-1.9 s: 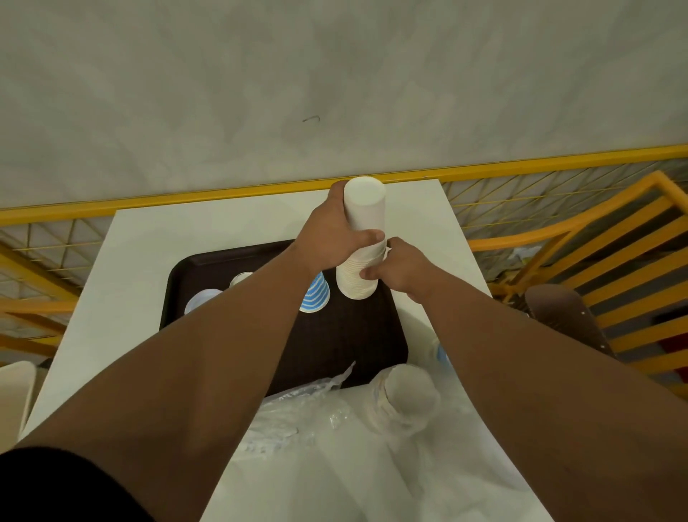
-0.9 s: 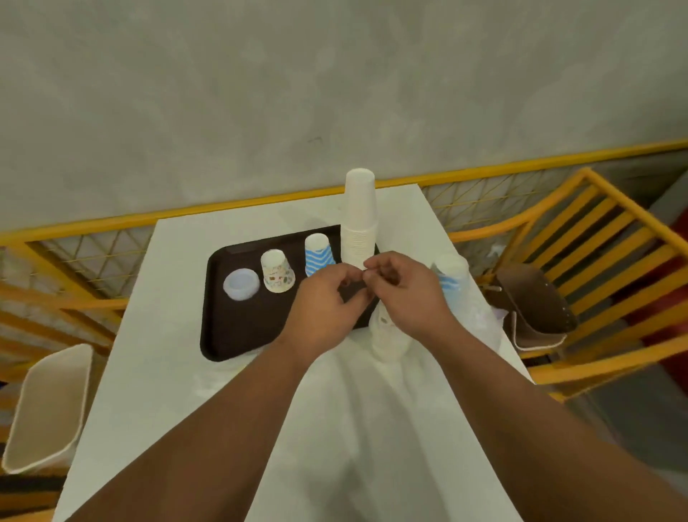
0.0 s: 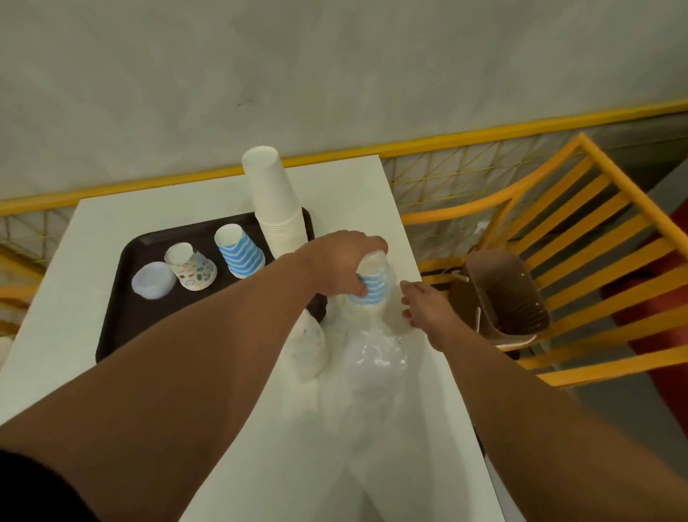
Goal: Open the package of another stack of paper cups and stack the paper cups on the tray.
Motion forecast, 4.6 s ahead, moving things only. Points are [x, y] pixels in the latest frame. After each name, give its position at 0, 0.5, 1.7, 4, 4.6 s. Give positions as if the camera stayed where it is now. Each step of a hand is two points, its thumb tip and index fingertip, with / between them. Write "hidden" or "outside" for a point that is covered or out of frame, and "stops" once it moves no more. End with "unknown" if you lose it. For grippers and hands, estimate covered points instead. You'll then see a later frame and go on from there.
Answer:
stack of blue zigzag paper cups: [370, 285] [372, 244] outside outside [115, 405]
clear plastic cup sleeve: [369, 296] [376, 251] [63, 443] [87, 440] [142, 436]
left hand: [366, 292]/[383, 253] [366, 240]/[365, 195] outside/[16, 387] outside/[36, 348] outside
right hand: [402, 280]/[396, 292] [394, 237]/[378, 247] [186, 429]/[184, 461] unknown

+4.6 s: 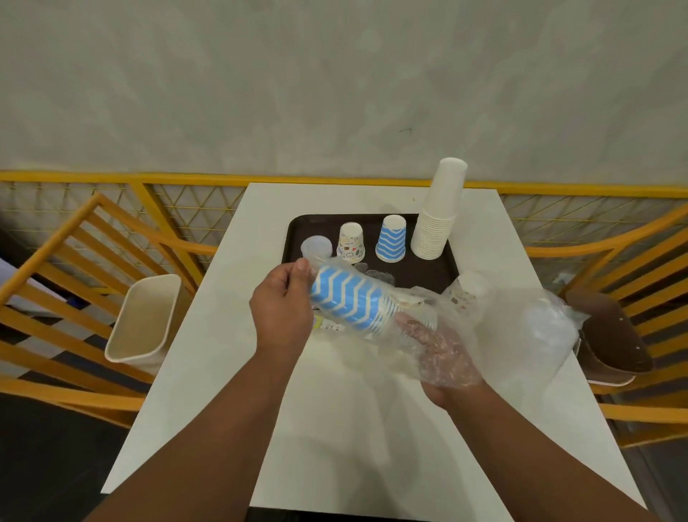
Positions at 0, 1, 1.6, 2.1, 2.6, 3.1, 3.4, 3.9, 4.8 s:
stack of blue zigzag paper cups: [368, 305] [406, 370] [419, 368] [424, 350] stops
clear plastic cup sleeve: [405, 322] [410, 371] [378, 285] [375, 268] [313, 232] [296, 272] [307, 285] [331, 331] [321, 323]
empty plastic wrapper with yellow label: [335, 321] [335, 321] [335, 321] [335, 321] [335, 321] [335, 321] [335, 321] [350, 297] [367, 297]
left hand: [300, 259]/[313, 270] [414, 364]/[403, 326] [386, 228]/[368, 240] [396, 202]/[372, 209] [258, 174]/[252, 204] [261, 280]/[254, 286] [282, 297]/[268, 268] [279, 326]/[297, 311] [288, 299]/[294, 284]
right hand: [402, 320]/[397, 307] [386, 407]/[402, 371] [423, 393]/[423, 361] [431, 299]/[469, 277] [338, 247]/[343, 249] [312, 276]/[316, 274] [295, 277]/[303, 252] [304, 348]/[296, 291] [320, 305]/[311, 297]

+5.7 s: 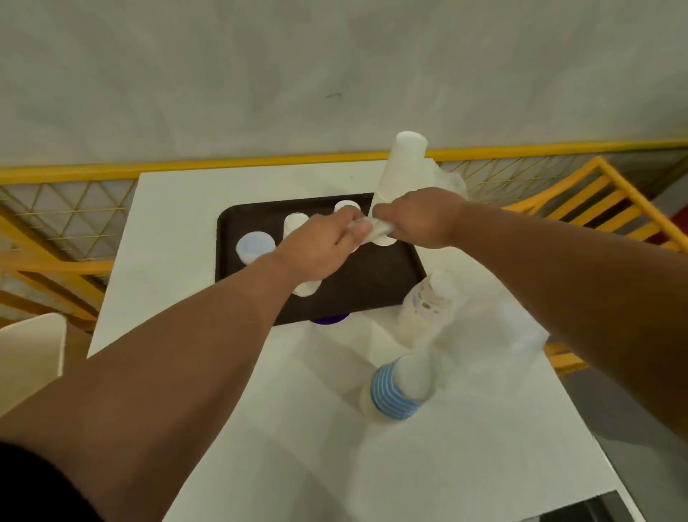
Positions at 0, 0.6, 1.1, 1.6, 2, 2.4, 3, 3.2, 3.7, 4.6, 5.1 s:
stack of blue zigzag paper cups: [396, 389] [396, 389] [396, 389] [396, 389] [396, 389] [396, 389] [396, 389] [406, 397] [391, 376] [346, 283] [358, 270]
clear plastic cup sleeve: [375, 227] [412, 289] [419, 306] [414, 306] [428, 298] [451, 282] stops
empty plastic wrapper with yellow label: [443, 183] [443, 285] [444, 302] [436, 300] [455, 293] [466, 271] stops
blue zigzag paper cup: hidden hidden hidden hidden hidden hidden hidden hidden hidden [344, 253] [351, 198]
left hand: [366, 224]/[363, 218] [398, 298]/[402, 285] [406, 315]/[405, 308] [400, 313]/[407, 306] [403, 315]/[404, 306] [399, 299]/[400, 286] [423, 356]/[419, 307] [418, 420]/[434, 363] [404, 388]/[405, 338] [350, 224]/[336, 213] [358, 195]/[349, 174]
right hand: [378, 231]/[381, 225] [439, 292]/[433, 286] [439, 298]/[434, 304] [425, 287]/[428, 285] [432, 271]/[432, 267] [433, 239]/[434, 237] [412, 230]/[408, 233] [434, 260]/[408, 270] [373, 423]/[386, 363] [321, 294]/[345, 278] [336, 274]/[360, 263]

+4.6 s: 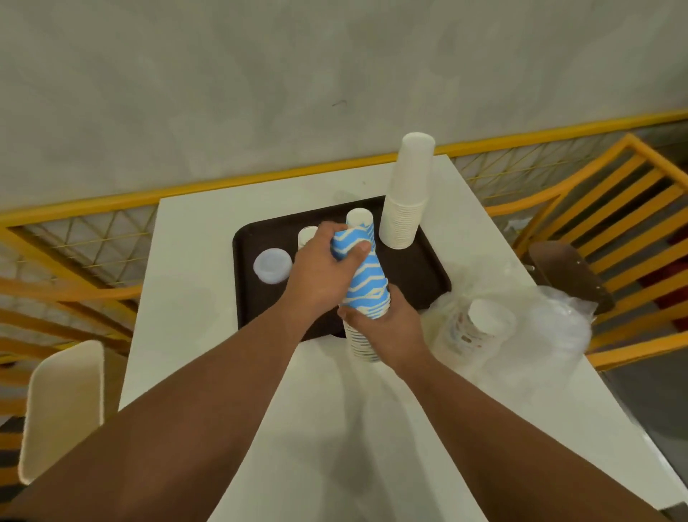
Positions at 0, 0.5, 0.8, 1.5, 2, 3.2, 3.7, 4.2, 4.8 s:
stack of blue zigzag paper cups: [364, 298] [375, 286] [378, 291] [366, 282] [380, 287] [381, 276] [381, 279] [371, 273] [386, 273]
blue zigzag paper cup: [360, 269] [364, 209] [364, 225] [367, 210] hidden hidden hidden hidden hidden
blue zigzag paper cup: hidden [376, 264] [379, 268] [363, 251] [360, 208] [363, 226] hidden hidden hidden
blue zigzag paper cup: hidden hidden hidden hidden [382, 263] [359, 174] [364, 220] [364, 207] hidden
blue zigzag paper cup: hidden hidden hidden hidden hidden [383, 254] [383, 257] [369, 245] [365, 210]
left hand: [364, 239]/[349, 229] [371, 206]/[360, 185] [363, 234]/[358, 214] [372, 217]/[357, 213] [370, 202]/[357, 185] [369, 167]/[351, 151] [359, 213]/[357, 202] [368, 220]/[357, 216] [369, 211]/[361, 195]
right hand: [340, 312]/[364, 294] [354, 290]/[378, 275] [359, 295]/[383, 278] [344, 290]/[367, 275] [359, 290]/[382, 280] [364, 277]/[386, 270] [364, 279]/[383, 274] [351, 276]/[375, 266] [367, 274]/[392, 271]

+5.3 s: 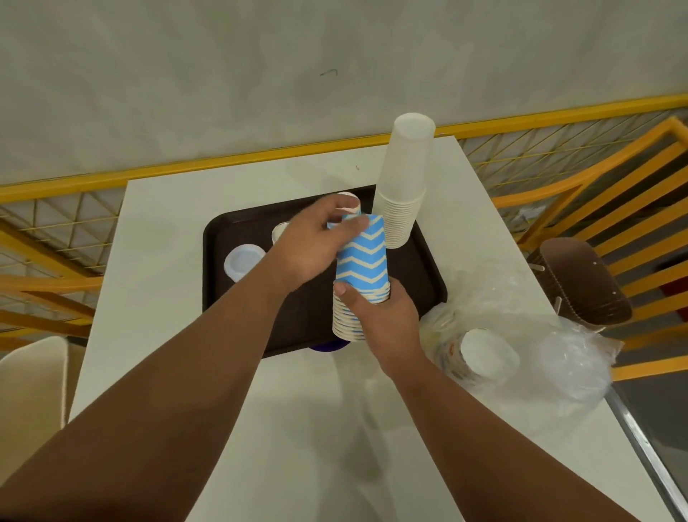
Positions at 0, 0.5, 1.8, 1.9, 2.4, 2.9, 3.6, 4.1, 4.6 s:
blue zigzag paper cup: [362, 253] [338, 179] [342, 225] [342, 228] hidden hidden hidden hidden hidden
blue zigzag paper cup: hidden [362, 264] [333, 192] [329, 165] [347, 215] [340, 203] hidden hidden hidden
blue zigzag paper cup: hidden hidden [357, 268] [367, 265] [363, 271] [351, 257] [346, 206] [340, 200] hidden
blue zigzag paper cup: hidden hidden hidden hidden hidden hidden [362, 270] [348, 249] [318, 182]
left hand: [361, 216]/[360, 207] [337, 162]/[317, 147] [334, 163]/[317, 160] [334, 146]/[311, 135] [342, 220]/[338, 201] [362, 236]/[343, 220] [353, 209]/[342, 190] [351, 234]/[338, 219] [319, 162]/[294, 157]
right hand: [335, 285]/[360, 277] [339, 293]/[370, 282] [334, 300]/[365, 291] [341, 295]/[370, 288] [338, 300]/[368, 290] [322, 299]/[352, 284] [336, 299]/[368, 288] [330, 293]/[356, 279] [339, 299]/[372, 278]

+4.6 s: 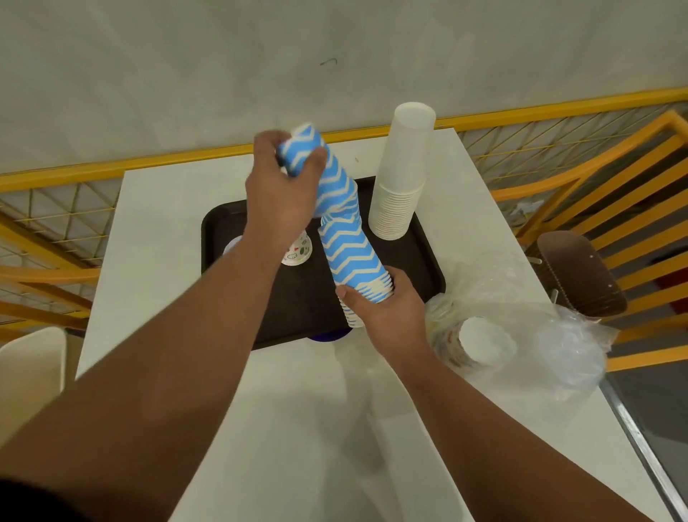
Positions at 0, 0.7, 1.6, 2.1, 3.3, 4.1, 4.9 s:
stack of blue zigzag paper cups: [356, 267] [362, 268] [366, 273] [364, 265] [372, 263] [365, 267] [362, 253]
blue zigzag paper cup: [318, 170] [342, 197] hidden hidden hidden hidden hidden
blue zigzag paper cup: [350, 251] [358, 251] [340, 162] [343, 192] hidden hidden hidden
blue zigzag paper cup: hidden hidden [363, 258] [359, 245] [345, 196] [343, 207] hidden
blue zigzag paper cup: hidden hidden hidden hidden [365, 250] [324, 150] [343, 187]
left hand: [319, 150]/[294, 145] [335, 176]/[333, 181] [352, 163]/[333, 138] [343, 199]/[331, 192] [344, 181]/[336, 181] [338, 144]/[309, 120] [354, 216]/[338, 202]
right hand: [339, 288]/[371, 268] [344, 286]/[371, 274] [348, 293]/[379, 274] [345, 282]/[378, 260] [366, 278]/[401, 262] [361, 279]/[394, 266] [357, 266]/[385, 251]

